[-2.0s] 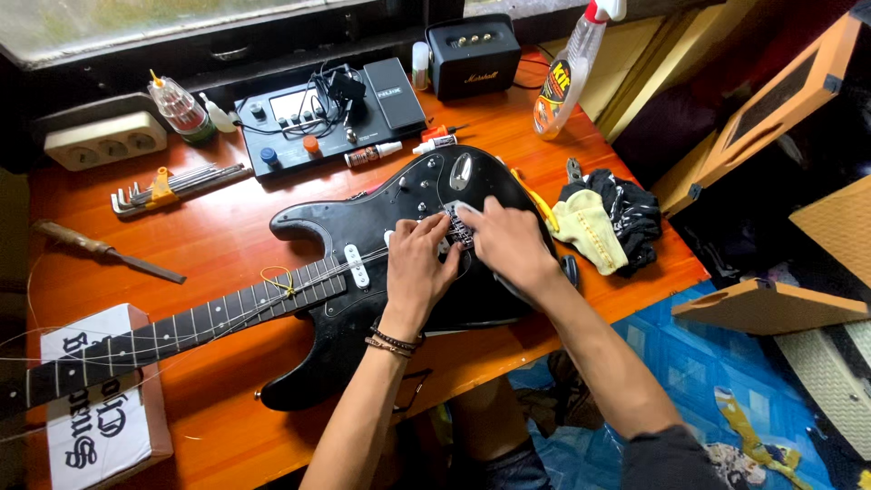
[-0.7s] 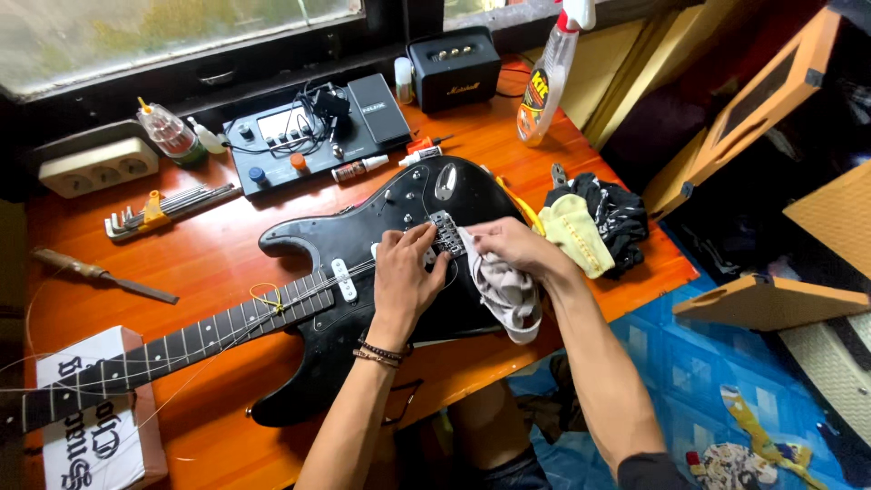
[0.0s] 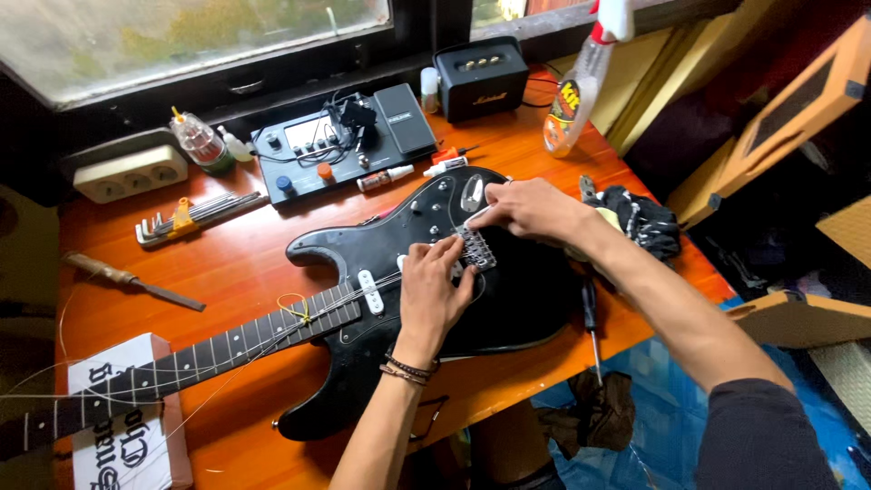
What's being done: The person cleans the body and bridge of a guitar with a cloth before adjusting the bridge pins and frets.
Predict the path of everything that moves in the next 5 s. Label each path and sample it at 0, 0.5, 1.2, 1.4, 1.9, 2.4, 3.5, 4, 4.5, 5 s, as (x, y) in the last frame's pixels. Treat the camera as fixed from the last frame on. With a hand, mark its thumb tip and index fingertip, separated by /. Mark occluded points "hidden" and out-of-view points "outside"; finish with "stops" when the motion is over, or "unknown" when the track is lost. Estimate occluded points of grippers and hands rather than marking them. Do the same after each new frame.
white cleaning cloth: (476, 218) (477, 204) (504, 233) (587, 271) (579, 301) (586, 313) (581, 314) (587, 330) (585, 314) (577, 297)
right hand: (505, 221)/(472, 229) (512, 225)/(477, 227) (515, 240)/(487, 229) (505, 275)/(493, 267) (501, 273)/(475, 252) (506, 285)/(480, 266) (495, 272)/(480, 258) (513, 289)/(492, 268) (505, 271)/(480, 256) (497, 259)/(476, 243)

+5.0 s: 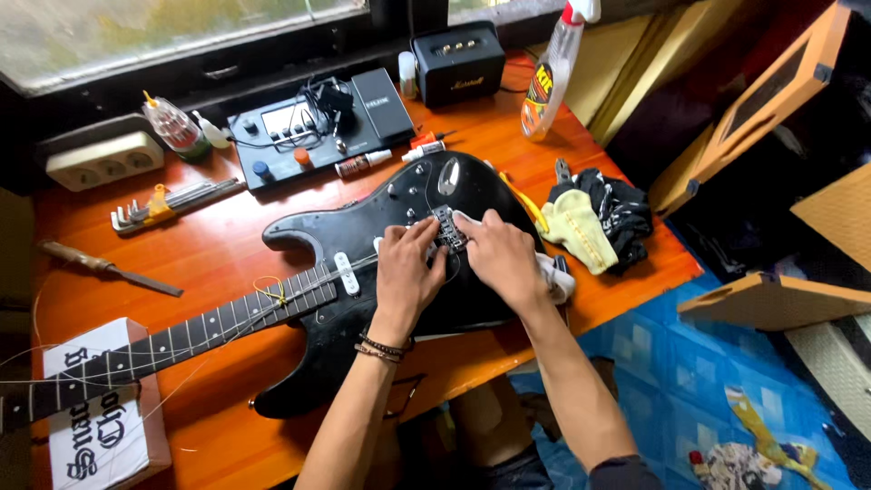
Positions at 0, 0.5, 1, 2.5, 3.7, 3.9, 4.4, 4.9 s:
white cleaning cloth: (554, 276) (553, 275) (559, 293) (556, 284) (553, 270) (559, 278) (563, 291) (563, 295)
right hand: (476, 240)/(455, 225) (474, 237)/(455, 222) (480, 255)/(456, 237) (480, 247)/(457, 228) (475, 232)/(449, 218) (480, 247)/(454, 234) (483, 260)/(455, 247) (484, 264)/(457, 244)

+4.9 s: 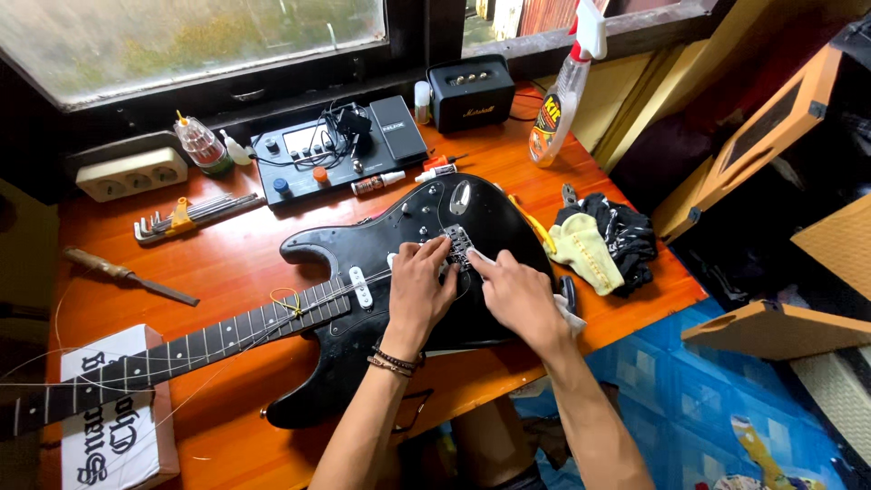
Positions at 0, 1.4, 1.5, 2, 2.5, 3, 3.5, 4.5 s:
white cleaning cloth: (569, 314) (569, 304) (569, 314) (570, 321) (566, 316) (452, 230) (540, 213) (558, 252)
right hand: (492, 282)/(466, 262) (492, 268)/(465, 251) (494, 276)/(467, 257) (496, 283)/(468, 260) (489, 276)/(467, 255) (476, 230)/(451, 228) (472, 229)/(447, 229) (484, 252)/(456, 239)

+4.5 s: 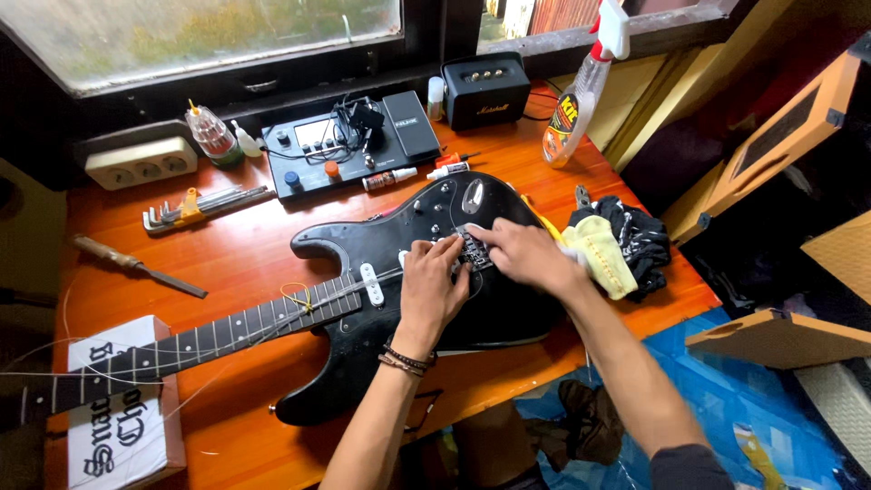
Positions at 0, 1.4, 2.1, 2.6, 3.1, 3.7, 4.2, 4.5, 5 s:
white cleaning cloth: (572, 255) (512, 213) (443, 205) (436, 219) (513, 164) (369, 232) (407, 182) (522, 131) (521, 230)
left hand: (469, 269)/(466, 243) (468, 271)/(465, 245) (469, 267)/(468, 243) (470, 267)/(467, 242) (468, 268)/(464, 242) (465, 259)/(453, 279) (467, 270)/(463, 251) (467, 265)/(463, 244) (469, 269)/(462, 237)
right hand: (495, 252)/(467, 238) (536, 231)/(507, 218) (448, 225)/(434, 219) (451, 216)/(441, 215) (522, 162)/(511, 151) (383, 245)/(364, 244) (404, 185)/(401, 176) (547, 100)/(550, 92) (511, 256)/(507, 233)

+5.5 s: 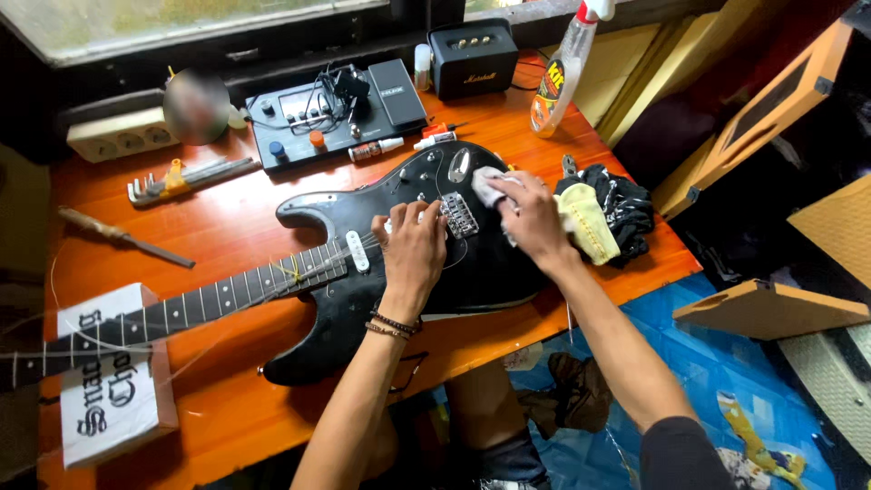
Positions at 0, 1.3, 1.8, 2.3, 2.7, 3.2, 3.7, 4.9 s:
white cleaning cloth: (495, 188) (494, 232) (490, 246) (484, 241) (477, 253) (475, 267) (489, 241) (477, 313)
left hand: (444, 218)/(439, 203) (435, 225)/(430, 200) (419, 223)/(423, 203) (419, 226)/(422, 205) (418, 226)/(423, 206) (419, 227)/(422, 206) (419, 229)/(423, 207) (403, 235)/(416, 209)
right hand: (503, 201)/(488, 185) (502, 239)/(495, 234) (485, 270)/(473, 250) (483, 267)/(472, 245) (484, 283)/(465, 265) (481, 299)/(465, 281) (501, 260)/(491, 251) (441, 328)/(425, 318)

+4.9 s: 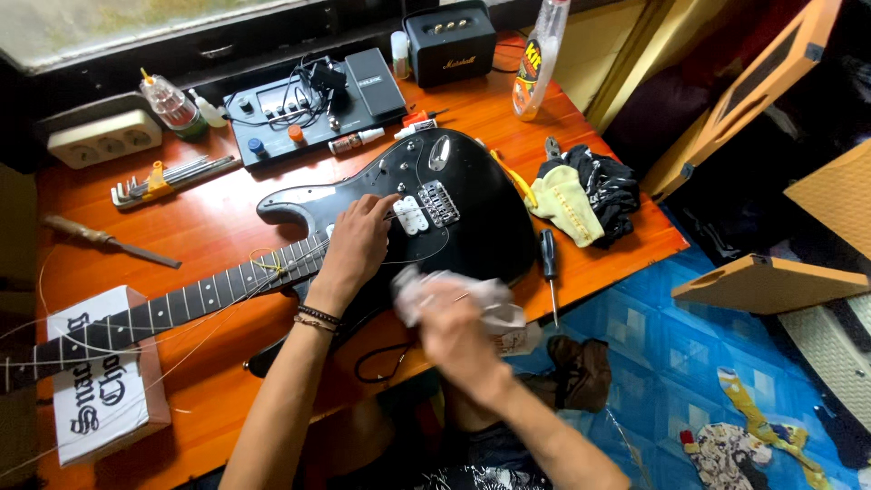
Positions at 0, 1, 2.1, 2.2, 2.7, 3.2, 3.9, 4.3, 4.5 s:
white cleaning cloth: (460, 299) (441, 244) (545, 214) (561, 186) (543, 178) (445, 270) (481, 283) (478, 288) (468, 288)
bunch of loose guitar strings: (268, 279) (253, 276) (261, 250) (261, 244) (292, 194) (295, 189) (291, 192) stops
left hand: (385, 225)/(397, 198) (337, 231)/(349, 213) (318, 220)/(320, 217) (318, 221)/(319, 223) (307, 202)/(308, 220) (304, 188)/(297, 202) (299, 196)/(298, 207) stops
right hand: (424, 315)/(408, 307) (457, 266)/(440, 251) (578, 201)/(572, 167) (575, 173)/(569, 144) (549, 154)/(538, 131) (395, 298)/(369, 288) (411, 278)/(398, 259) (413, 270)/(395, 253) (404, 265)/(390, 246)

